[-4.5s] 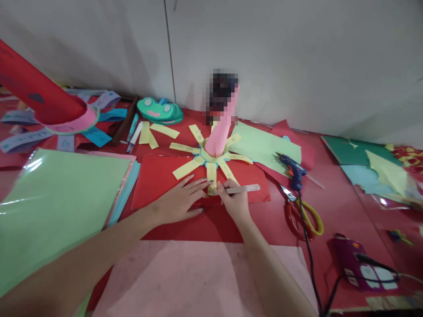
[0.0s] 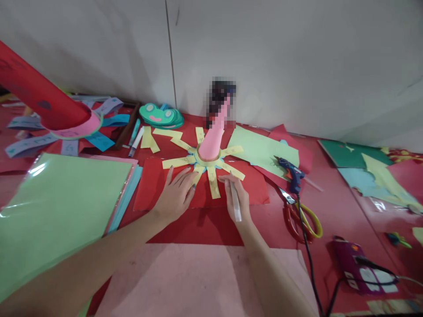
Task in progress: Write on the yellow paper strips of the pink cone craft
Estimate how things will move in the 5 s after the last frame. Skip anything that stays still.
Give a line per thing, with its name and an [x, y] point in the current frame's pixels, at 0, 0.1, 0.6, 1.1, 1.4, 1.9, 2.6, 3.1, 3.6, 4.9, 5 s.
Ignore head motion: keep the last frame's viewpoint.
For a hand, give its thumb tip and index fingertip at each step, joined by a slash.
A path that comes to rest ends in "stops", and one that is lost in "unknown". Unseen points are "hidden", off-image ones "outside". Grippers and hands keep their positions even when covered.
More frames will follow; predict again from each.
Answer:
white translucent pen: [235, 201] [236, 201] [236, 193] [235, 194] [235, 195] [233, 195] [233, 195] [232, 194] [233, 195] [241, 193] [240, 193]
left hand: [192, 184]/[199, 175] [187, 182]/[193, 171] [185, 178]/[187, 165] [182, 175]/[184, 161] [184, 175]/[185, 161] [180, 173]/[184, 161] [201, 197]/[211, 186] [180, 165]/[195, 161] [202, 210]/[215, 197] [201, 214]/[213, 199] [201, 214]/[214, 199]
right hand: [227, 183]/[221, 179] [230, 182]/[225, 178] [232, 181]/[231, 175] [232, 181]/[230, 175] [232, 182]/[230, 175] [230, 183]/[229, 176] [230, 183]/[229, 175] [231, 183]/[229, 176] [230, 183]/[230, 174] [220, 182]/[226, 194] [219, 183]/[226, 194]

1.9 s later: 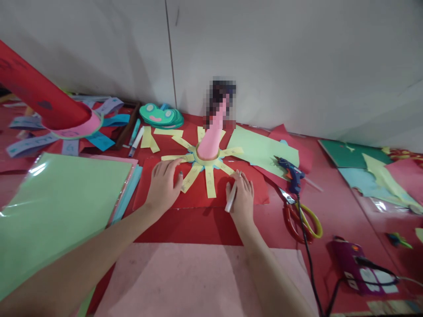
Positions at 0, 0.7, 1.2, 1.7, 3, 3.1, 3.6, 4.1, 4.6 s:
left hand: [180, 172]/[184, 160] [201, 196]/[211, 185] [180, 164]/[195, 161] [201, 210]/[215, 197] [201, 214]/[213, 199] stops
right hand: [230, 183]/[229, 175] [230, 183]/[229, 175] [231, 183]/[229, 175] [229, 183]/[230, 174] [219, 182]/[225, 194] stops

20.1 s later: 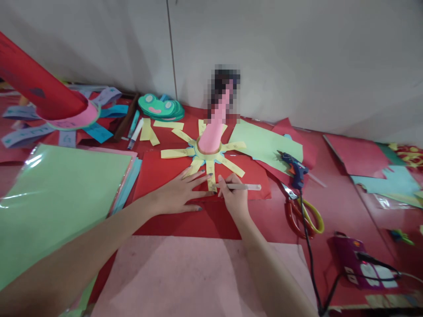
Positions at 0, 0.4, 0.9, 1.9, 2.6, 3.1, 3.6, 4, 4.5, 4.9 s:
white translucent pen: [239, 187] [239, 186] [238, 185] [239, 186] [240, 186] [240, 185] [238, 186] [239, 186] [252, 188] [247, 187]
right hand: [219, 176]/[226, 189] [220, 178]/[227, 190] [219, 179]/[227, 191] [220, 176]/[227, 190] [220, 177]/[228, 190] [220, 177]/[227, 190] [218, 178]/[224, 190] [219, 176]/[226, 190] [235, 172]/[235, 180] [242, 171]/[241, 166]

